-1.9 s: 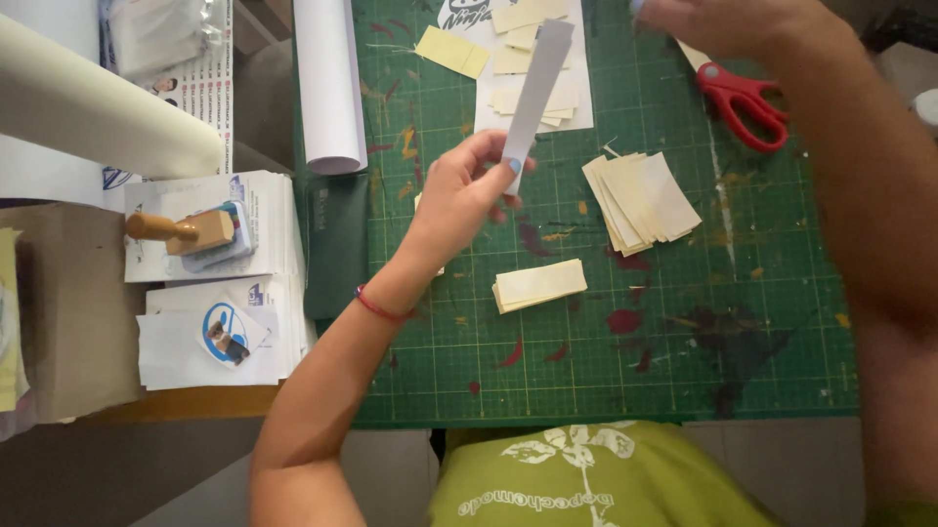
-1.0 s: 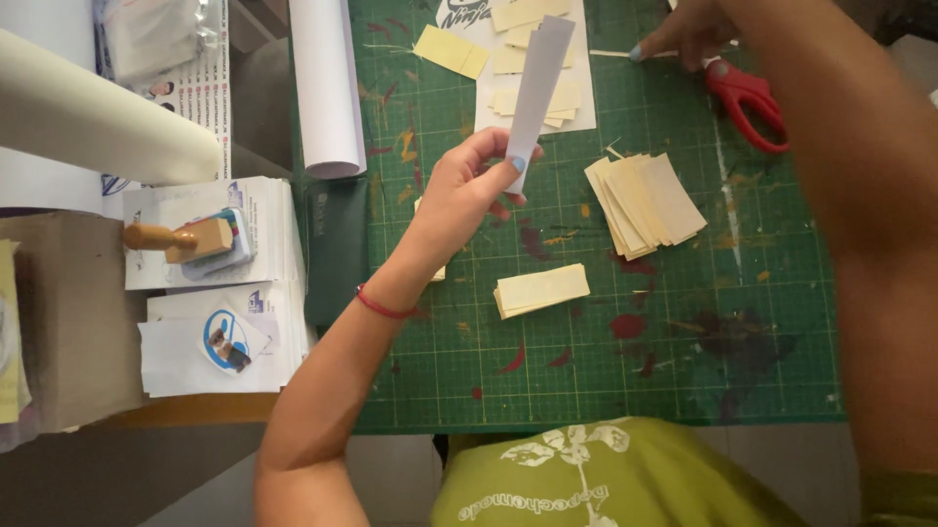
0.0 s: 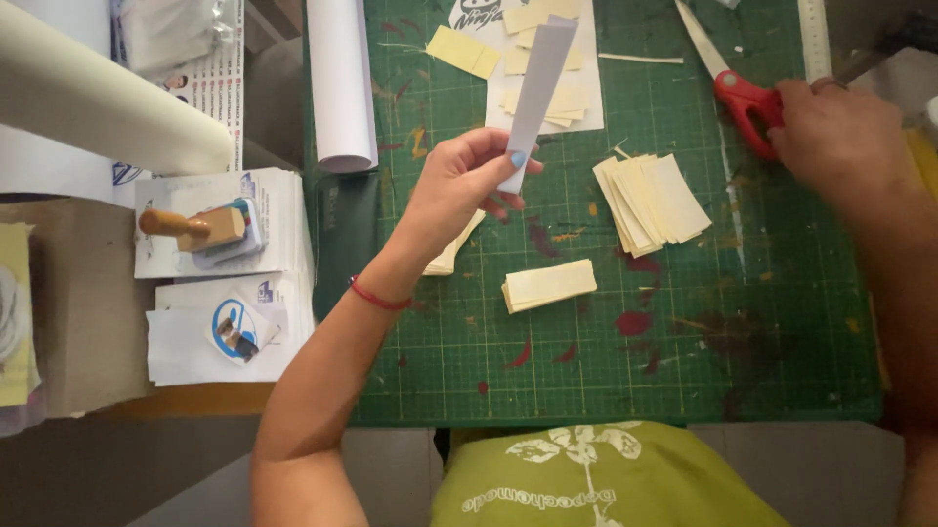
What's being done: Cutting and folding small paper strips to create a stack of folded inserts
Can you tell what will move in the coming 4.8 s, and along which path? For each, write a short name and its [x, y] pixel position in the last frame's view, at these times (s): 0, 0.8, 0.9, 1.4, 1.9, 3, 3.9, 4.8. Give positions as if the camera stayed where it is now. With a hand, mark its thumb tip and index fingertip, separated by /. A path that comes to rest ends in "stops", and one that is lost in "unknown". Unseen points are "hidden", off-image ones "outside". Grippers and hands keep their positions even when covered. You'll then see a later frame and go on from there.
red-handled scissors: [737, 94] [686, 263] [697, 278] [657, 260] [718, 142] [743, 85] [762, 107] [762, 107]
white paper strip: [536, 102] [472, 83] [466, 91] [515, 121] [507, 74] hidden [579, 384] [582, 371]
white paper strip: [538, 100] [473, 82] [467, 91] [514, 117] [507, 74] [545, 123] [536, 134] [536, 134]
left hand: [519, 155]/[535, 148] [491, 143]/[503, 142] [492, 151]/[510, 145] [531, 177]/[545, 169] [509, 121]/[517, 116] [505, 102]/[512, 116] [568, 348]/[568, 330] [570, 348]/[567, 340]
right hand: [772, 131]/[789, 98] [690, 305]/[688, 262] [709, 321]/[667, 306] [658, 297]/[647, 303] [732, 179]/[744, 160] [767, 93]/[789, 49] [582, 342]/[584, 305] [582, 349]/[585, 345]

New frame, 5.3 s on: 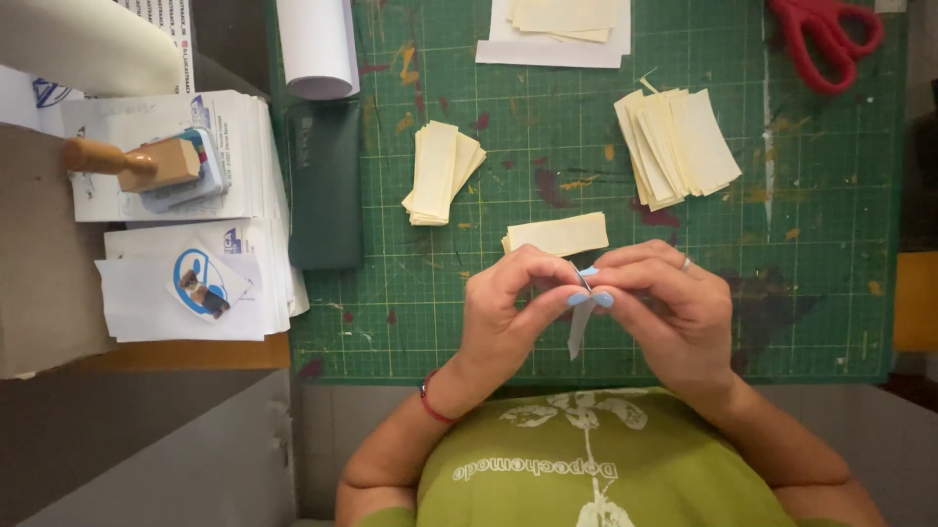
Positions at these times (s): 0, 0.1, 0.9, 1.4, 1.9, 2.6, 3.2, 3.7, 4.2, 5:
white paper strip: [582, 313] [582, 310] [569, 300] [563, 297] [566, 295] [569, 299] [566, 303] stops
left hand: [581, 289]/[577, 282] [583, 287]/[575, 279] [577, 273]/[570, 267] [575, 271]/[569, 265] [575, 270]/[571, 264] [572, 272]/[574, 265] [569, 274]/[571, 266] stops
right hand: [595, 287]/[592, 282] [595, 286]/[591, 279] [588, 276]/[583, 275] [589, 273]/[586, 270] [589, 269]/[587, 268] [590, 269]/[587, 267] [591, 276]/[587, 271] stops

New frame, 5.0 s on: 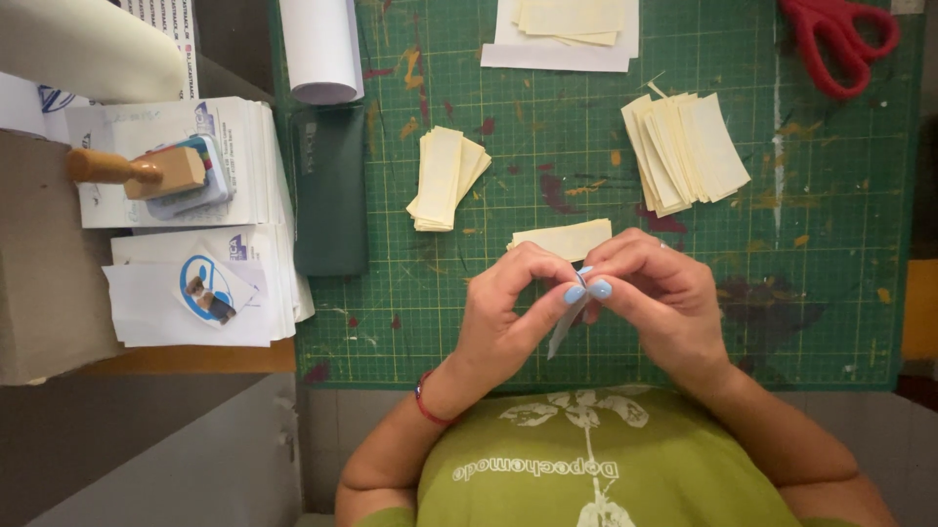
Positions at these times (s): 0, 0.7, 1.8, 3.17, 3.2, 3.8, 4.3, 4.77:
white paper strip: [567, 318] [572, 314] [573, 316] [575, 312] [572, 312] [605, 269] [620, 301] [629, 337]
left hand: [577, 286]/[576, 282] [574, 286]/[576, 282] [578, 287]/[579, 280] [567, 285]/[564, 281] [567, 285]/[564, 281] [579, 298]/[568, 241] [590, 300]/[592, 290] [597, 333]/[596, 334]
right hand: [592, 288]/[588, 282] [593, 283]/[590, 279] [593, 281]/[590, 278] [614, 281]/[603, 258] [609, 286]/[602, 256] [588, 283]/[597, 250] [605, 301]/[613, 291] [620, 343]/[615, 331]

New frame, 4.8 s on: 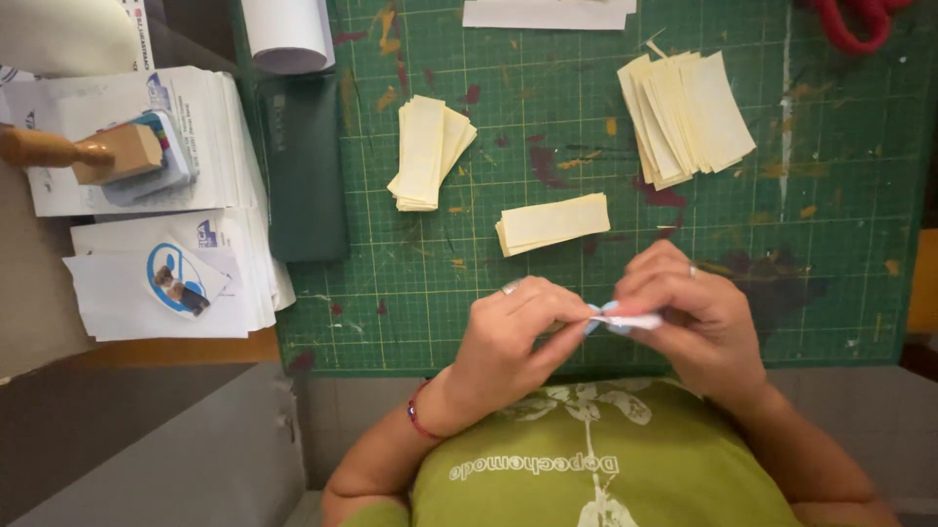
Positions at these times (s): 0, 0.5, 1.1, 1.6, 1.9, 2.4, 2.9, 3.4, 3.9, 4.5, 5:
white paper strip: [623, 321] [591, 285] [596, 285] [599, 305] [614, 332] [663, 261] [625, 250] [601, 250] [566, 259] [562, 261] [557, 263]
left hand: [589, 318]/[588, 319] [582, 298]/[579, 292] [584, 294]/[587, 287] [579, 301]/[581, 298] [570, 317]/[562, 271] [540, 221]/[530, 193] [540, 262]/[559, 169] [530, 255]/[556, 173] [530, 244]/[559, 181] [536, 250]/[558, 184] [513, 232]/[547, 191]
right hand: [613, 327]/[608, 314] [610, 285]/[607, 276] [602, 290]/[599, 283] [599, 304]/[597, 299] [656, 344]/[652, 341] [697, 322]/[688, 314] [661, 296]/[645, 297] [629, 298]/[618, 296] [581, 298]/[585, 300] [569, 335]/[580, 296] [579, 253]/[567, 191]

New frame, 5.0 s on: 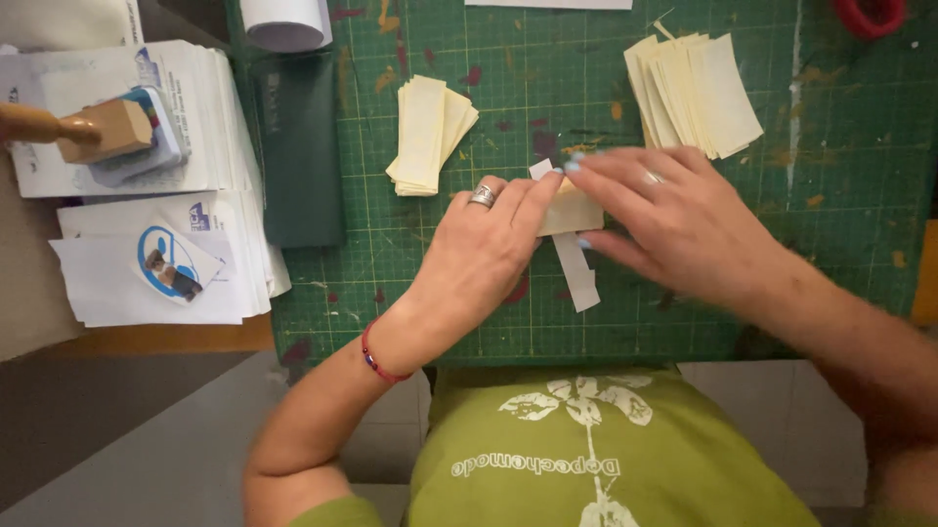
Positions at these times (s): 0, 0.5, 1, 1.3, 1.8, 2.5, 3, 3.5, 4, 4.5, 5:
stack of yellow paper slips: [560, 214] [552, 214] [550, 218] [558, 227] [555, 224] [555, 226] [566, 226] [564, 228] [564, 226] [558, 235] [561, 237]
left hand: [518, 217]/[553, 175] [510, 222]/[543, 191] [528, 236]/[526, 208] [524, 224]/[534, 217] [535, 238]/[533, 212] [528, 246]/[534, 217] [525, 250]/[533, 227] [524, 243]/[530, 222] [522, 235]/[529, 218] [522, 239]/[529, 236] [533, 246]/[531, 244]
right hand: [584, 240]/[574, 176] [582, 224]/[575, 188] [573, 218]/[573, 202] [604, 219]/[581, 195] [598, 208]/[582, 198] [613, 229]/[581, 190] [588, 277]/[626, 189] [607, 223]/[611, 212] [611, 217]/[616, 210] [606, 221]/[610, 235] [619, 231]/[614, 233]

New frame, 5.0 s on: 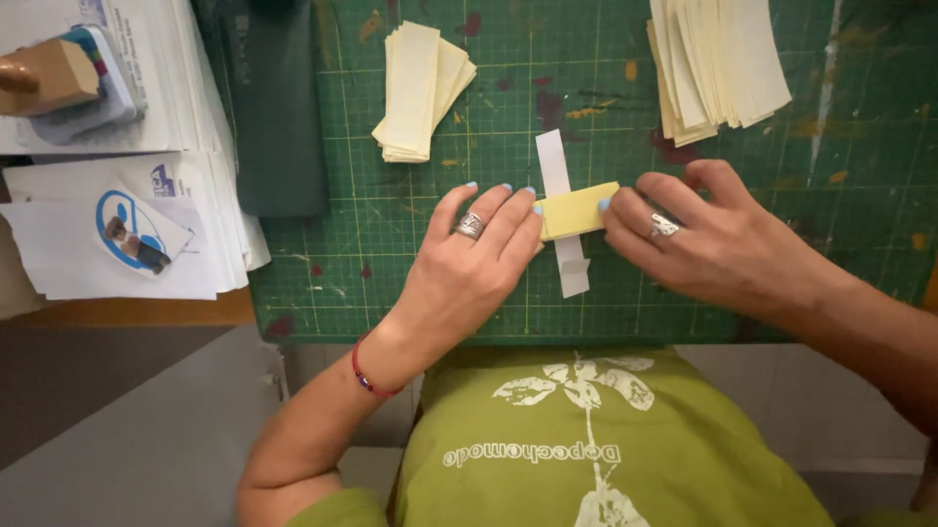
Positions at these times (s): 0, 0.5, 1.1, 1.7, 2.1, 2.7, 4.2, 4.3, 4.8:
white paper strip: [567, 246] [567, 246] [566, 244] [560, 236] [565, 229] [563, 234] [567, 217] [566, 217] [558, 210]
left hand: [535, 223]/[533, 220] [533, 230]/[558, 216] [536, 228]/[559, 217] [532, 224]/[559, 217] [533, 228]/[562, 215] [524, 223]/[556, 223] [555, 215]/[556, 223] [551, 212]/[555, 221] [548, 207]/[554, 220]
right hand: [628, 208]/[623, 210] [628, 198]/[605, 198] [565, 158]/[573, 151] [571, 212]/[577, 202] [579, 226]/[574, 218] [591, 281]/[602, 282] [595, 284]/[584, 267] [589, 295]/[585, 270] [587, 249]/[586, 248]

